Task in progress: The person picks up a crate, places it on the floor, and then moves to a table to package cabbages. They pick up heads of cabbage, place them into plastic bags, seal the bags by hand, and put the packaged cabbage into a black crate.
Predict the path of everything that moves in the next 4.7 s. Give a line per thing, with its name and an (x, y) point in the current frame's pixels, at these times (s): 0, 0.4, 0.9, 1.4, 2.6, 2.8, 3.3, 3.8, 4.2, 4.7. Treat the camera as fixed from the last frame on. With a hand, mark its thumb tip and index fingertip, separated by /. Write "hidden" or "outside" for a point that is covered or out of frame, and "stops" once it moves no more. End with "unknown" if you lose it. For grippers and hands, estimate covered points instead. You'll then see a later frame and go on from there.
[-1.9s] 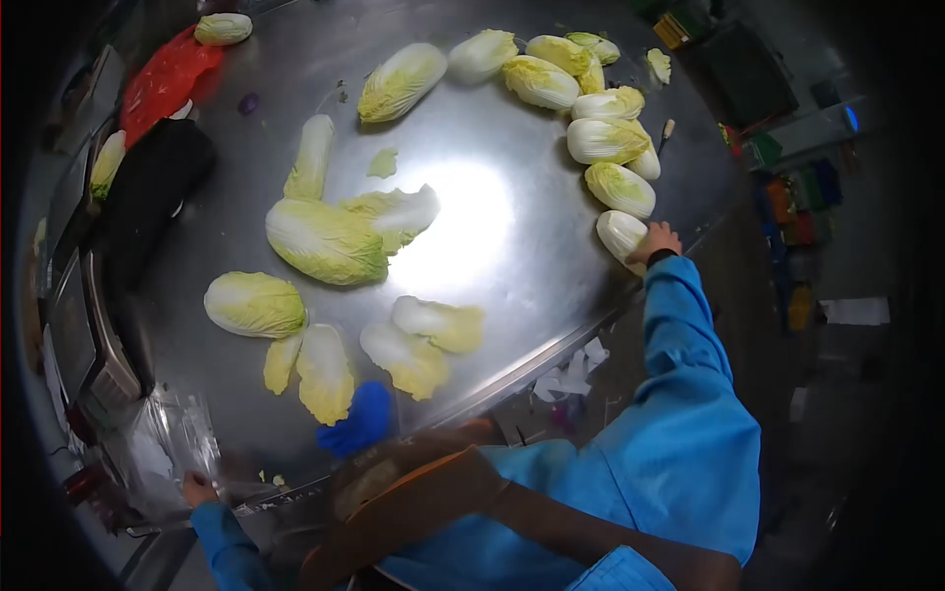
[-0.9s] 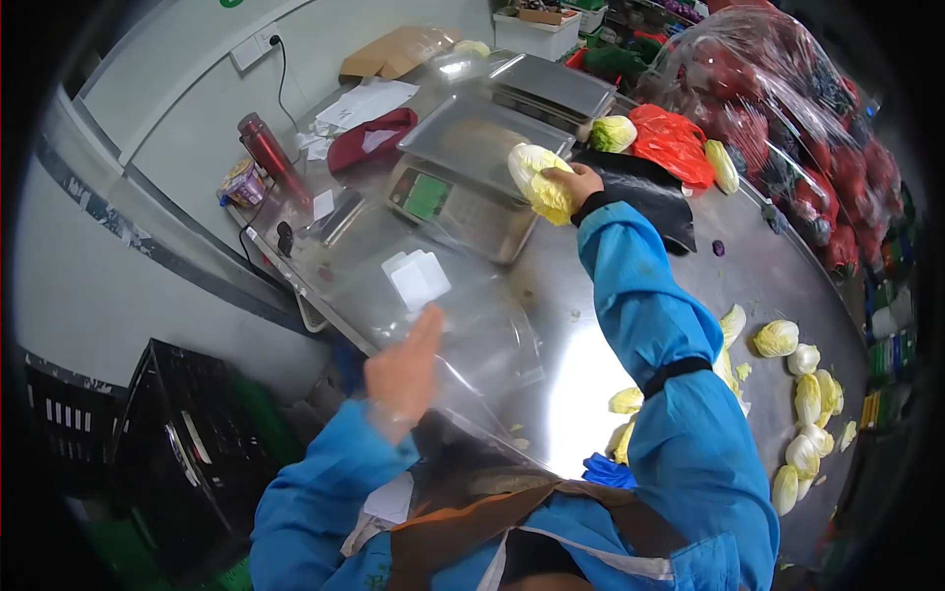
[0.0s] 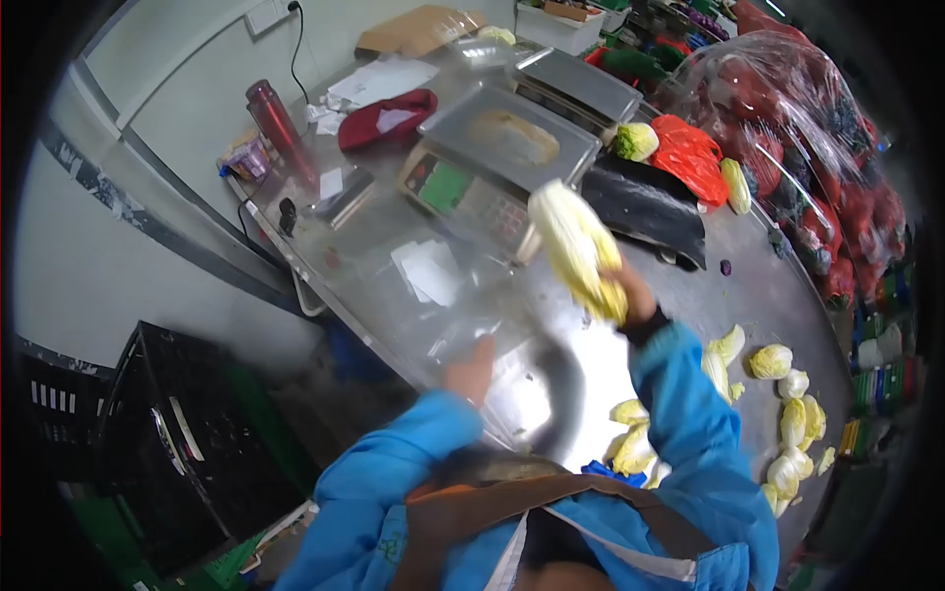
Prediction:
slender pale napa cabbage: (577, 251) (540, 373) (573, 371) (577, 397) (577, 397) (577, 397) (577, 397) (578, 399) (587, 396) (587, 396)
leafy pale green napa cabbage: (797, 463) (797, 463) (797, 463) (797, 463) (792, 458) (791, 459) (806, 439) (638, 207) (569, 178) (575, 180)
clear plastic bag: (509, 377) (519, 355) (567, 375) (567, 403) (545, 383) (549, 387) (559, 401) (568, 402) (585, 398) (585, 398)
left hand: (476, 371)/(489, 340) (535, 451)/(580, 419) (564, 479)/(613, 445) (581, 483)/(615, 442) (587, 457)/(581, 417) (595, 457)/(585, 420) (590, 475)/(602, 434) (611, 488)/(640, 448) (640, 476)/(647, 460) (458, 366)/(459, 349)
right hand: (599, 285)/(582, 252) (542, 408)/(562, 359) (563, 394)/(604, 364) (740, 449)/(756, 435) (805, 463)/(806, 454) (805, 459)/(805, 453) (817, 444)/(815, 435) (674, 200)/(650, 195) (613, 165)/(593, 182) (586, 177)/(609, 136)

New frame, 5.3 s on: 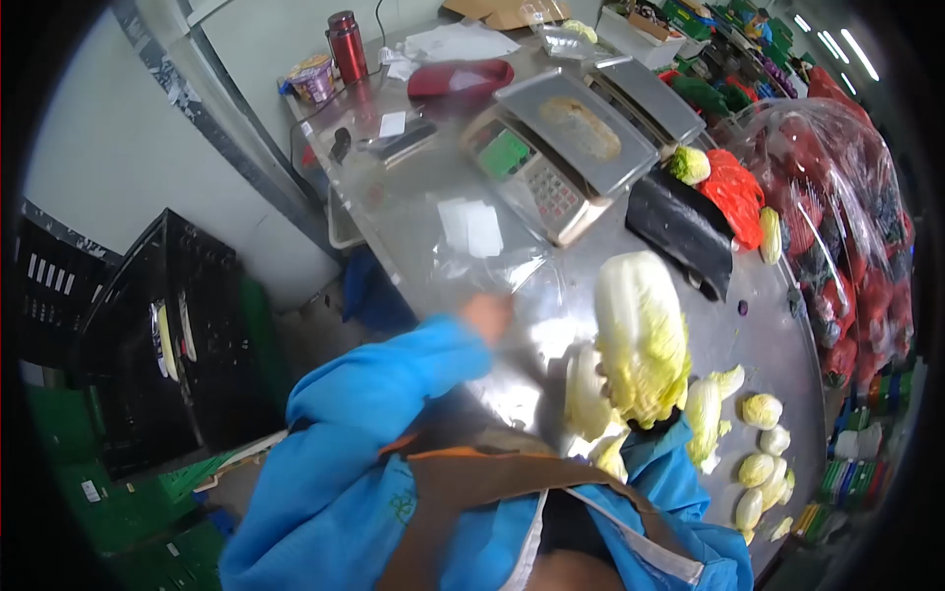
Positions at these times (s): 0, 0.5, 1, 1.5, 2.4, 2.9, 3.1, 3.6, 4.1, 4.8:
leafy pale green napa cabbage: (642, 337) (550, 430) (538, 396) (535, 408) (497, 431) (476, 453) (484, 444) (505, 447) (533, 431) (122, 369)
clear plastic bag: (487, 254) (525, 363) (480, 465) (451, 487) (452, 461) (440, 475) (432, 465) (494, 462) (511, 442) (130, 365)
left hand: (490, 321)/(505, 299) (521, 407)/(568, 368) (534, 463)/(581, 443) (506, 516)/(574, 516) (451, 526)/(447, 530) (467, 490)/(479, 490) (457, 477)/(473, 479) (474, 434)/(464, 447) (518, 414)/(538, 392) (106, 353)/(116, 349)
right hand: (655, 356)/(619, 341) (546, 421)/(569, 377) (547, 431)/(563, 402) (537, 440)/(573, 405) (482, 481)/(517, 460) (452, 547)/(461, 545) outside (542, 452)/(534, 463) (558, 409)/(559, 386) (328, 422)/(324, 411)

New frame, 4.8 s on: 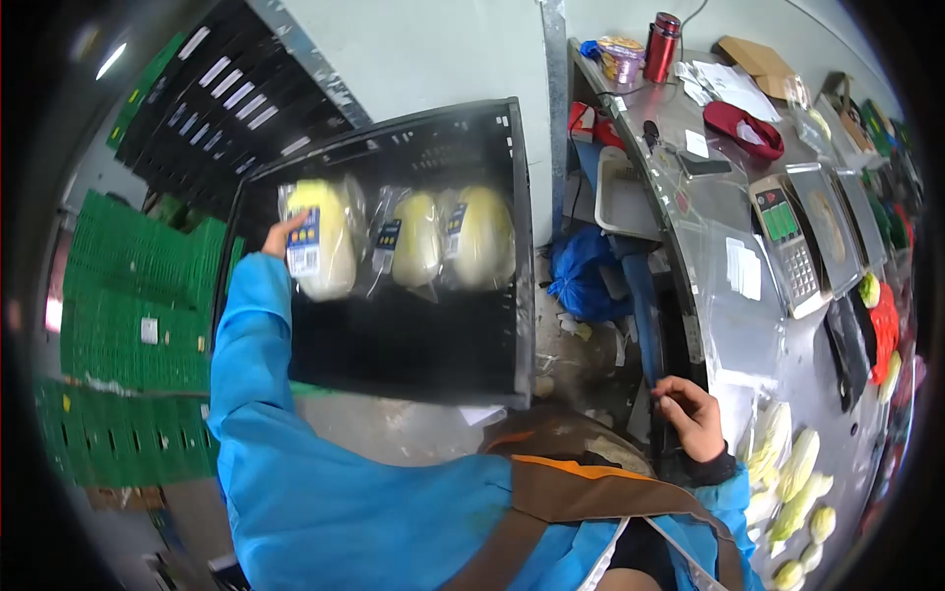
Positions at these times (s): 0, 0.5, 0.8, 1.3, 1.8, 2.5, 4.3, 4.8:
leafy pale green napa cabbage: (320, 239) (374, 246) hidden hidden hidden (381, 252) stops
yellow-tipped napa cabbage: (791, 574) (791, 574) (791, 574) (791, 574) (795, 573) (756, 476) (752, 441) (747, 435)
clear plastic bag: (322, 239) (378, 247) hidden hidden hidden (380, 252) stops
clear plastic bag: hidden hidden hidden (739, 309) (754, 317) (789, 424) (747, 441) (748, 431)
left hand: (306, 213)/(320, 214) (360, 196)/(354, 186) (753, 249)/(747, 247) (708, 336)/(715, 327) (721, 349)/(733, 332) (762, 461)/(802, 438) (711, 478)/(717, 475) (738, 419)/(718, 432)
right hand: (667, 403)/(662, 391) (642, 430)/(646, 409) (696, 465)/(701, 443) (784, 586)/outside (796, 578)/(791, 575) (765, 489)/(764, 466) outside (759, 457)/(746, 466)

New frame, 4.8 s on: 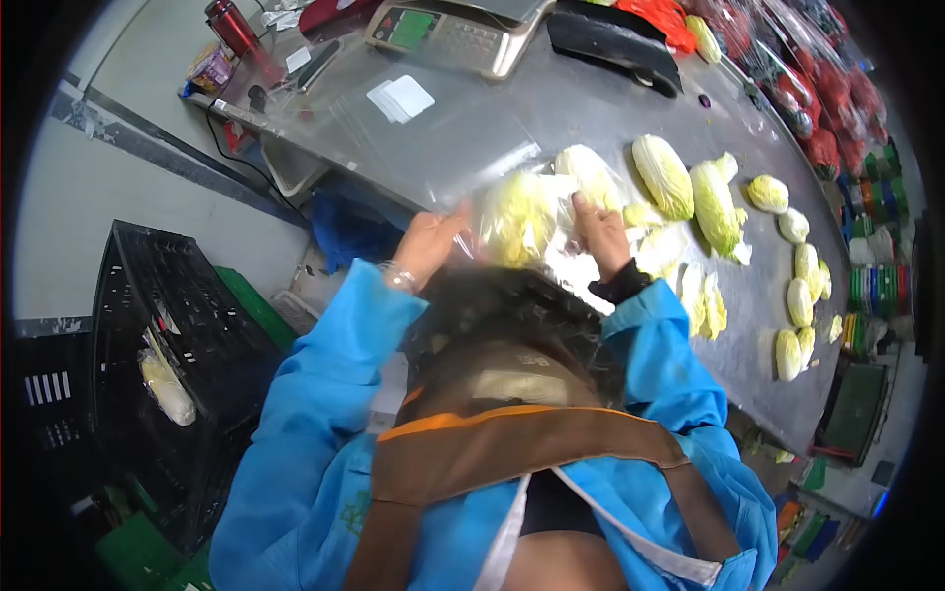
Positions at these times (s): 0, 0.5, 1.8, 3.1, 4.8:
yellow-tipped napa cabbage: (520, 219) (552, 183) (150, 406) hidden (155, 412)
large napa cabbage: (768, 194) (768, 194) (768, 194) (768, 218) (461, 172)
clear plastic bag: (514, 214) (553, 187) (145, 404) hidden (153, 415)
clear plastic bag: hidden hidden hidden (445, 119) (421, 143)
left hand: (478, 220)/(482, 248) (544, 213)/(521, 155) (117, 364)/(104, 368) (444, 193)/(455, 183) (526, 285)/(587, 235)
right hand: (560, 222)/(563, 242) (582, 186)/(559, 190) (330, 260)/(325, 259) (791, 225)/(773, 208) (488, 215)/(496, 157)

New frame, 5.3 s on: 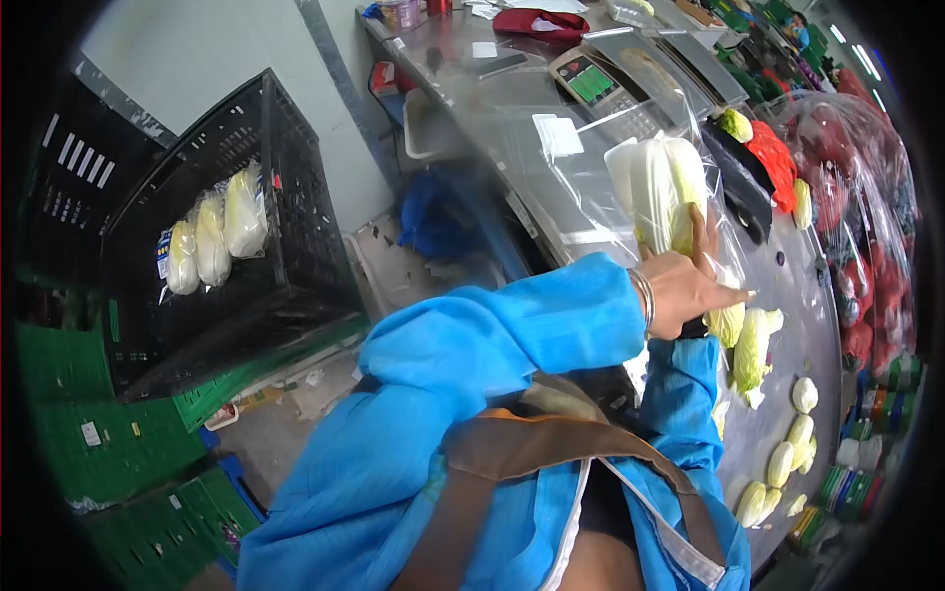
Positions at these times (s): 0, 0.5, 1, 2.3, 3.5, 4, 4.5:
large napa cabbage: (667, 195) (667, 248) (617, 286) (617, 286) (597, 294) (626, 294) (262, 176)
clear plastic bag: (650, 185) (652, 254) (602, 281) (624, 319) (626, 288) (625, 279) (247, 175)
left hand: (680, 327)/(741, 318) (603, 362)/(586, 367) (561, 370)/(560, 373) (587, 407)/(578, 402) (602, 293)/(584, 313) (622, 285)/(639, 247) (173, 179)/(186, 156)
right hand: (685, 240)/(706, 207) (659, 252)/(690, 252) (570, 369)/(580, 344) (623, 403)/(641, 399) (660, 323)/(655, 338) (646, 291)/(656, 269) (505, 205)/(478, 181)

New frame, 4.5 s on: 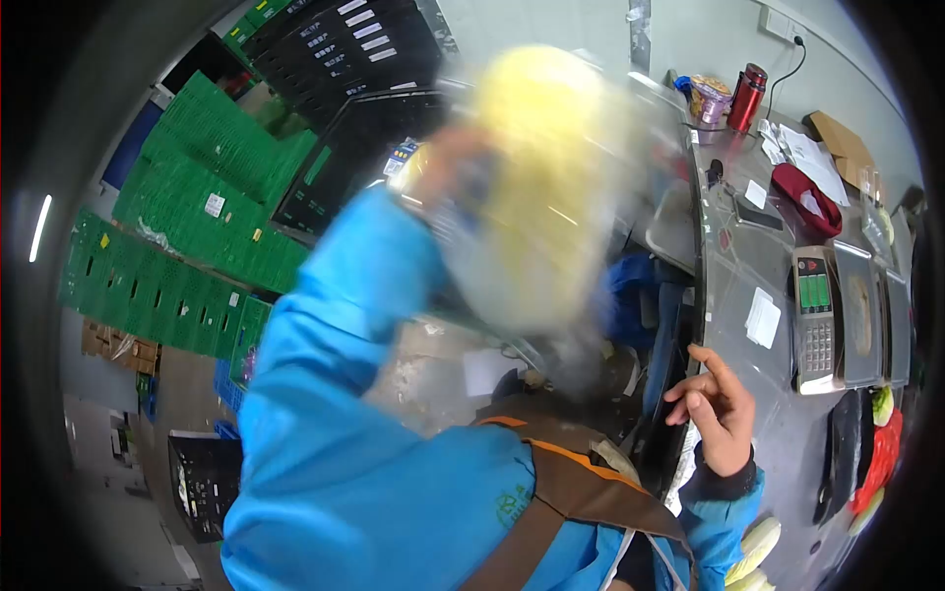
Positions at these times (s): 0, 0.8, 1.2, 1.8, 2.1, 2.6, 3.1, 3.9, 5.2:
large napa cabbage: (534, 185) (387, 175) hidden hidden hidden hidden hidden hidden hidden
plump napa cabbage: outside outside outside outside outside outside outside (711, 476) (764, 469)
clear plastic bag: (539, 199) (387, 173) hidden hidden hidden hidden hidden hidden hidden
clear plastic bag: hidden hidden hidden (754, 358) (735, 338) (751, 369) (765, 374) (741, 401) (776, 447)
left hand: (473, 150)/(494, 136) (395, 154)/(398, 155) (688, 178)/(685, 179) (712, 376)/(717, 367) (694, 365)/(704, 347) (712, 380)/(718, 381) (714, 431)/(730, 424) (684, 471)/(744, 478) (732, 503)/(771, 501)
right hand: (695, 392)/(694, 355) (568, 396)/(578, 386) (605, 451)/(616, 432) outside unknown

